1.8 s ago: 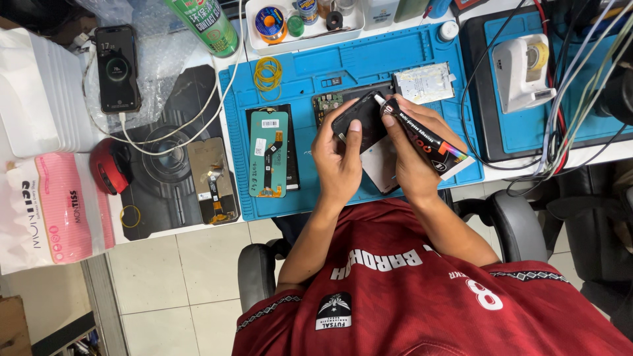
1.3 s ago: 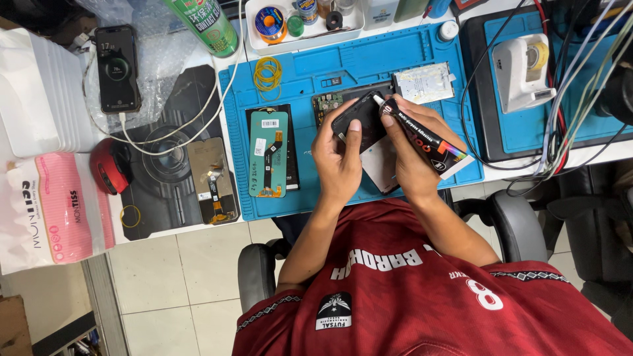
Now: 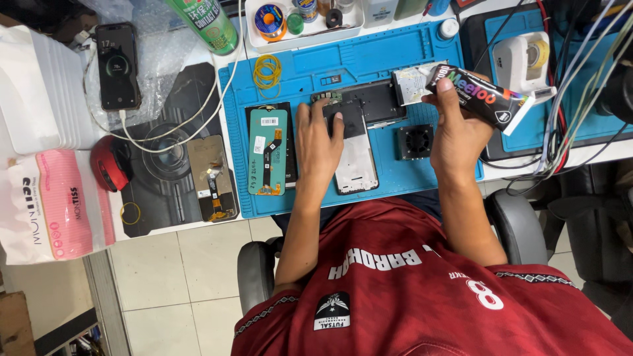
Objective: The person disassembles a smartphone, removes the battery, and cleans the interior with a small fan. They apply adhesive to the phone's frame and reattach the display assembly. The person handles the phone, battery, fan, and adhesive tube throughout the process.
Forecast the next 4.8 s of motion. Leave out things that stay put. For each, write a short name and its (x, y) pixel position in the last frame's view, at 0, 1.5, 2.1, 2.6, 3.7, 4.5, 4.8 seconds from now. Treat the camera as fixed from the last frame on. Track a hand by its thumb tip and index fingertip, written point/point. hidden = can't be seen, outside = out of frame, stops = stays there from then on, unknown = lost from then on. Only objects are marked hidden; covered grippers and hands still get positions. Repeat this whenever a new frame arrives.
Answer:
black adhesive tube: (477, 97) (433, 135) (435, 124) (410, 82) (348, 63) stops
black and silver phone frame: (353, 148) (358, 154) (358, 154) (358, 154) (353, 138) (352, 120) (344, 116)
small white tube cap: hidden (352, 115) (365, 112) hidden hidden (385, 47) (385, 47)
left hand: (338, 115)/(326, 100) (343, 111)/(349, 92) (361, 122)/(351, 86) (360, 105)/(358, 101) (376, 133)/(322, 82) (364, 147)/(333, 56) (356, 144)/(315, 52)
right hand: (445, 83)/(457, 75) (392, 133)/(400, 115) (386, 126)/(399, 109) (375, 101)/(377, 86) (372, 66)/(363, 47) (415, 84)/(380, 94) (432, 86)/(396, 98)

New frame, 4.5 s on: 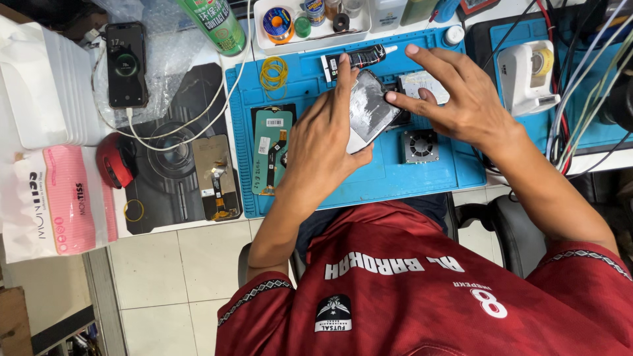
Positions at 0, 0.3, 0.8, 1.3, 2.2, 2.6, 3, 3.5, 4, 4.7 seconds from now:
black and silver phone frame: (358, 119) (351, 114) (358, 121) (362, 123) (372, 138) (379, 140) (375, 130) (343, 118) (338, 123) (365, 110)
small square fan: (420, 146) (420, 146) (420, 146) (420, 146) (420, 146) (420, 146) (420, 146) (420, 146) (427, 144) (464, 98)
left hand: (369, 146)/(341, 55) (361, 144)/(323, 51) (366, 157)/(334, 60) (368, 159)/(343, 63) (377, 172)/(359, 71) (384, 175)/(365, 71) (380, 165)/(360, 61) (368, 128)/(304, 49) (320, 93)/(337, 92) (333, 95)/(360, 73)
right hand: (420, 85)/(386, 94) (437, 88)/(401, 99) (423, 97)/(396, 101) (452, 77)/(426, 70) (440, 74)/(419, 64) (437, 99)/(444, 86) (450, 111)/(455, 112) (424, 157)/(429, 103) (426, 169)/(426, 99) (455, 132)/(513, 28)

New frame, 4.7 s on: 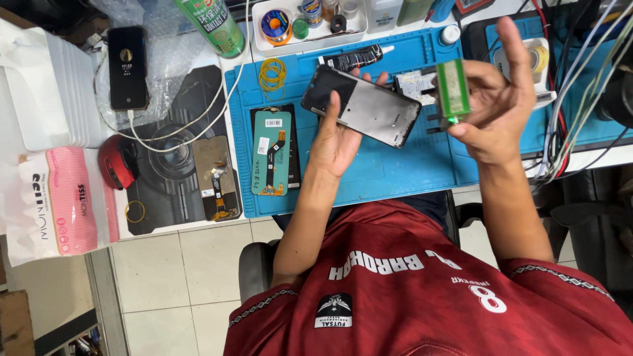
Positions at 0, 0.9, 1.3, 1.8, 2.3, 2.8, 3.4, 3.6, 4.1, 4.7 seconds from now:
small square fan: (454, 91) (413, 64) (405, 67) (411, 65) (413, 67) (406, 75) (397, 77) (383, 114) (392, 99) (392, 101)
left hand: (330, 93)/(356, 72) (317, 99)/(371, 77) (325, 95)/(377, 86) (344, 100)/(356, 110) (369, 108)/(385, 101) (329, 98)/(381, 96) (329, 100)/(368, 94) (323, 97)/(355, 84) (320, 98)/(353, 87) (323, 94)/(354, 82)
right hand: (449, 128)/(506, 24) (406, 101)/(467, 14) (399, 101)/(459, 17) (404, 102)/(465, 19) (404, 101)/(467, 18) (397, 109)/(462, 24) (382, 121)/(433, 36) (387, 146)/(409, 67) (388, 132)/(420, 52) (385, 135)/(417, 52)

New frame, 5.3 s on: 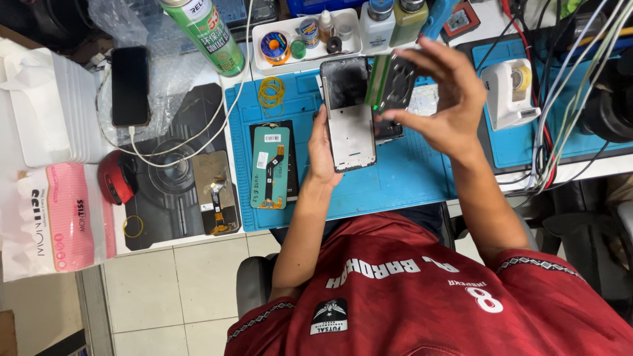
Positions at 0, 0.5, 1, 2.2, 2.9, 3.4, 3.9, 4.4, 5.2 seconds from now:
black and silver phone frame: (349, 114) (347, 114) (346, 115) (349, 114) (352, 112) (359, 117) (361, 119) (365, 123) (360, 117)
small square fan: (392, 84) (368, 111) (367, 117) (385, 127) (362, 137) (381, 78) (384, 89) (383, 103) (397, 132)
left hand: (322, 108)/(362, 104) (323, 111)/(355, 109) (320, 110)/(350, 101) (321, 108)/(354, 97) (325, 110)/(361, 108) (332, 112)/(369, 111) (334, 112)/(372, 109) (341, 114)/(375, 112) (338, 109)/(359, 89)
right hand: (383, 123)/(422, 44) (371, 145)/(382, 67) (372, 145)/(370, 73) (395, 156)/(382, 86) (374, 166)/(360, 94) (373, 118)/(420, 15) (377, 126)/(413, 30) (381, 135)/(391, 49) (404, 162)/(391, 78)

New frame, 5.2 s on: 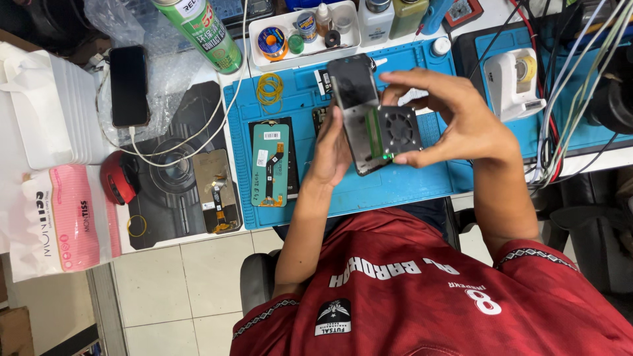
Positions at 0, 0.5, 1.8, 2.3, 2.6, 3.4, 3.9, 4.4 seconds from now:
black and silver phone frame: (358, 115) (377, 125) (370, 120) (373, 121) (357, 112) (360, 116) (372, 121) (382, 128)
small square fan: (394, 132) (414, 68) (403, 85) (406, 86) (398, 111) (419, 82) (398, 118) (424, 74)
left hand: (335, 108)/(357, 87) (354, 117)/(381, 98) (350, 111)/(378, 109) (353, 111)/(384, 111) (334, 103)/(366, 99) (330, 102)/(380, 99) (356, 116)/(365, 91) (363, 123)/(381, 96)
right hand: (402, 162)/(386, 76) (401, 107)/(441, 14) (397, 121)/(423, 27) (400, 119)/(423, 29) (397, 141)/(403, 50) (410, 112)/(432, 24) (401, 148)/(400, 51) (413, 104)/(456, 11)

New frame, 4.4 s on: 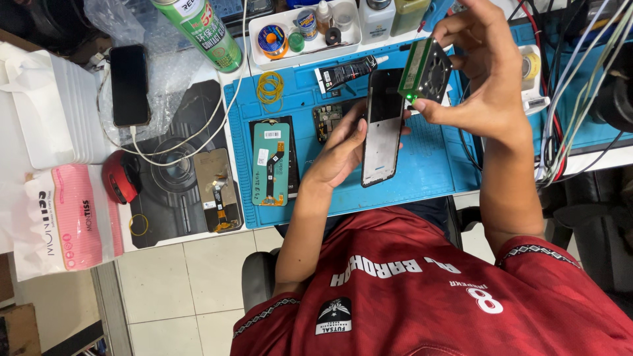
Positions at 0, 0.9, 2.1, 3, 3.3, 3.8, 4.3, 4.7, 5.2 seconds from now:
black and silver phone frame: (383, 127) (358, 110) (356, 107) (318, 97) (312, 108) (360, 170) (362, 160) (367, 167) (362, 166)
small square fan: (426, 71) (391, 132) (397, 124) (405, 123) (413, 136) (423, 148) (429, 141) (426, 124) (420, 127)
left hand: (364, 121)/(383, 94) (332, 104)/(361, 89) (324, 104)/(360, 92) (288, 108)/(322, 68) (279, 108)/(316, 79) (367, 174)/(364, 146) (362, 191)/(363, 135) (361, 192)/(374, 136) (297, 162)/(247, 134)
right hand: (414, 102)/(459, 7) (392, 162)/(389, 65) (396, 153)/(400, 53) (401, 154)/(411, 58) (414, 161)/(395, 100) (424, 171)/(407, 122) (426, 162)/(416, 112) (416, 136)/(431, 86) (430, 115)/(443, 95)

